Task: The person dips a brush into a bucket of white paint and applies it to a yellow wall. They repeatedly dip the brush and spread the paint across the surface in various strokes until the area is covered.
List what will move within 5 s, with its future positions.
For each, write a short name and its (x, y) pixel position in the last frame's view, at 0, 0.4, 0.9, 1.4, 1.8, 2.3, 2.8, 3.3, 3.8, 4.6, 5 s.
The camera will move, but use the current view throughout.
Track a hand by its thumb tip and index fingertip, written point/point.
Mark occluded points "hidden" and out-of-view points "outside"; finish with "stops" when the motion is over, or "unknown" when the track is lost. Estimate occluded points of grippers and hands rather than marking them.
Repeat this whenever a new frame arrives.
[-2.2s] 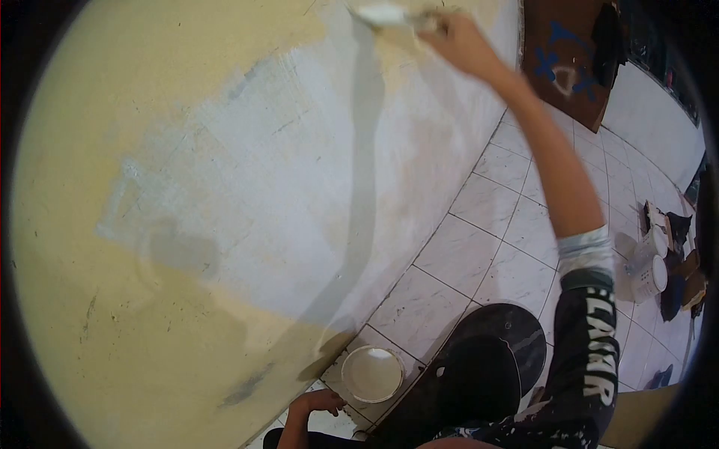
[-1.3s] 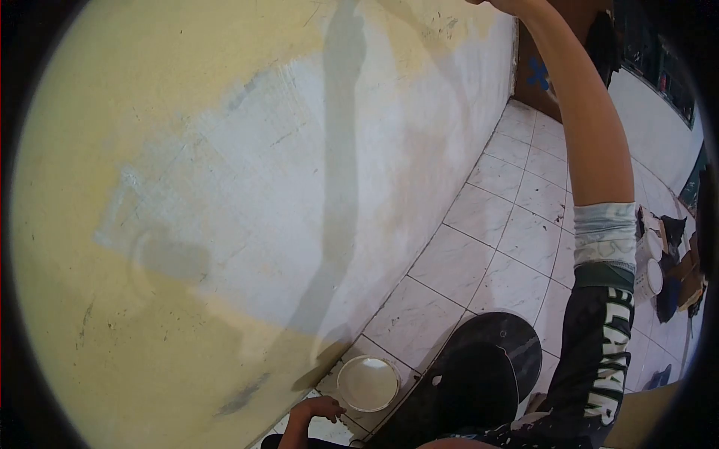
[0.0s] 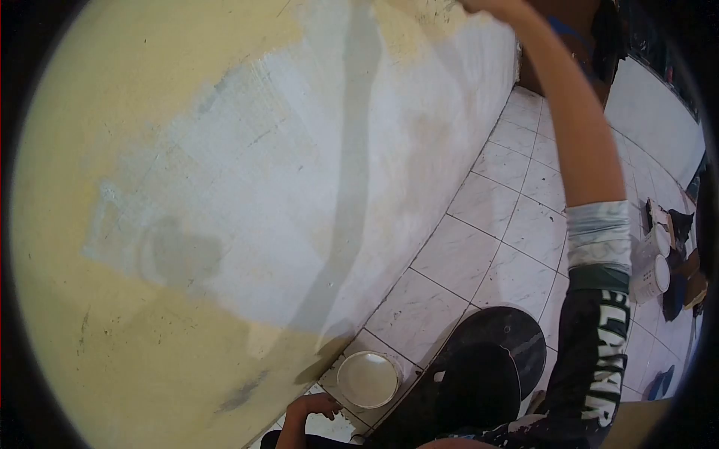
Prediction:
wide paintbrush coated in white paint: hidden (430, 123) outside (411, 92) (386, 290) (361, 384) (358, 384) (359, 384) (358, 386) (379, 374) (380, 366)
left hand: (340, 410)/(338, 412) (340, 416)/(340, 412) (336, 418)/(342, 411) (344, 412)/(339, 413) outside outside outside outside outside outside outside/(351, 447)
right hand: outside (454, 135)/(449, 124) outside (435, 110)/(437, 96) (412, 290)/(405, 280) (378, 382)/(365, 381) (373, 383)/(362, 383) (372, 384)/(364, 382) (366, 382)/(368, 377) (397, 364)/(403, 374) (400, 354)/(404, 363)

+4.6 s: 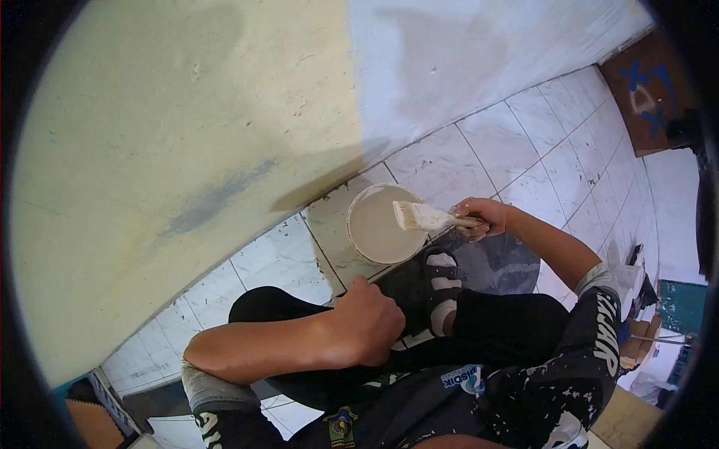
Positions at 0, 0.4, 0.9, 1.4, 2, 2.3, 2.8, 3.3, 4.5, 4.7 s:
wide paintbrush coated in white paint: (427, 218) (427, 208) (587, 9) hidden hidden hidden hidden hidden hidden hidden
left hand: (386, 343)/(372, 329) (400, 333)/(383, 319) (409, 324)/(391, 305) (369, 290)/(356, 276) (361, 292)/(351, 275) (362, 290)/(352, 272) (367, 301)/(351, 280) (356, 308)/(347, 287) (357, 318)/(342, 296) (354, 318)/(336, 298)
right hand: (458, 212)/(460, 228) (459, 202)/(457, 215) (642, 109)/(627, 68) unknown

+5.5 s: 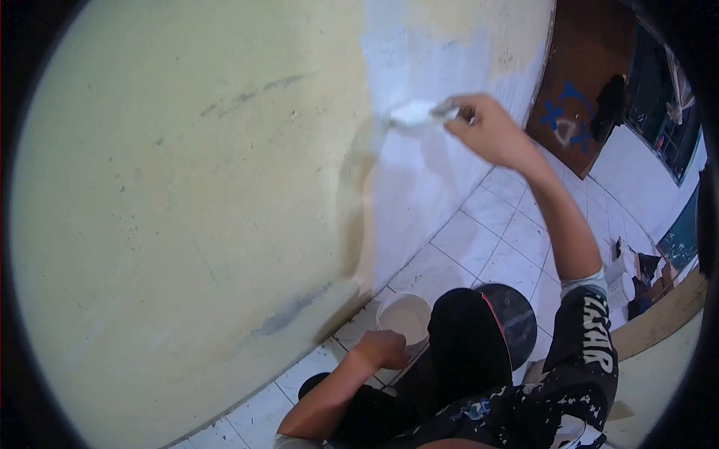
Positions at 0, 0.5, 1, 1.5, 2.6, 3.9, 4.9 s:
wide paintbrush coated in white paint: (418, 112) (422, 303) (394, 324) (413, 307) (474, 179) hidden hidden
left hand: (408, 358)/(393, 353) (429, 385)/(424, 380) (429, 380)/(428, 374) (426, 372)/(423, 369) (424, 362)/(414, 357) (411, 360)/(404, 355) (416, 361)/(405, 356)
right hand: (450, 128)/(442, 115) (437, 296)/(428, 294) (407, 328)/(401, 325) (427, 298)/(430, 301) (500, 192)/(480, 195) outside outside

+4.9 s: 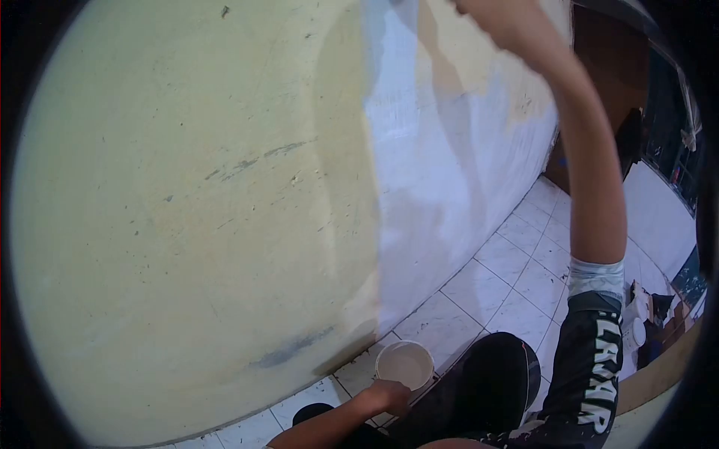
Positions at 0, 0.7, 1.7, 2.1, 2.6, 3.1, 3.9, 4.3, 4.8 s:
wide paintbrush coated in white paint: hidden hidden hidden (437, 163) (445, 167) (453, 170) (436, 131) (497, 90) (421, 159)
right hand: (450, 7)/outside (513, 8)/outside outside (465, 182)/(458, 163) outside (485, 183)/(480, 166) (465, 150)/(463, 170) (519, 126)/(518, 115) (440, 196)/(440, 175)

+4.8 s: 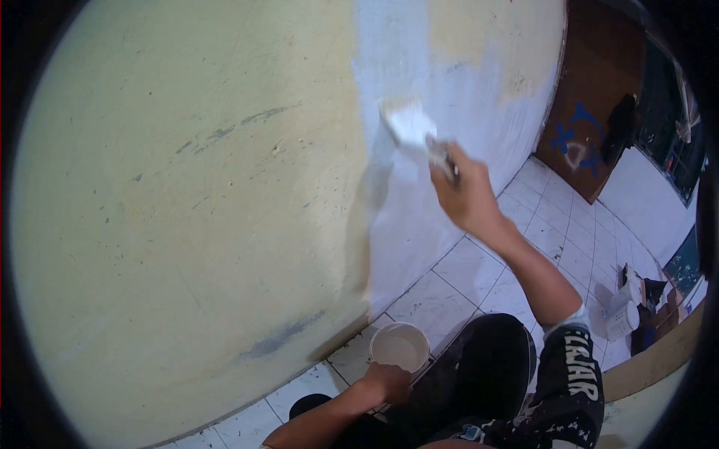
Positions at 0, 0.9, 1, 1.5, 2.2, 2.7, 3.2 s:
wide paintbrush coated in white paint: (413, 127) (393, 355) (391, 353) (394, 356) (418, 339) (435, 314) (482, 190)
left hand: (408, 391)/(397, 385) (409, 420)/(403, 414) (409, 419)/(403, 413) (410, 414)/(404, 409) (416, 408)/(406, 403) (419, 394)/(407, 392) (428, 384)/(415, 381)
right hand: (435, 166)/(435, 144) (411, 354)/(399, 353) (407, 354)/(396, 353) (407, 355)/(402, 354) (439, 330)/(440, 336) (455, 304)/(454, 315) (511, 206)/(502, 206)

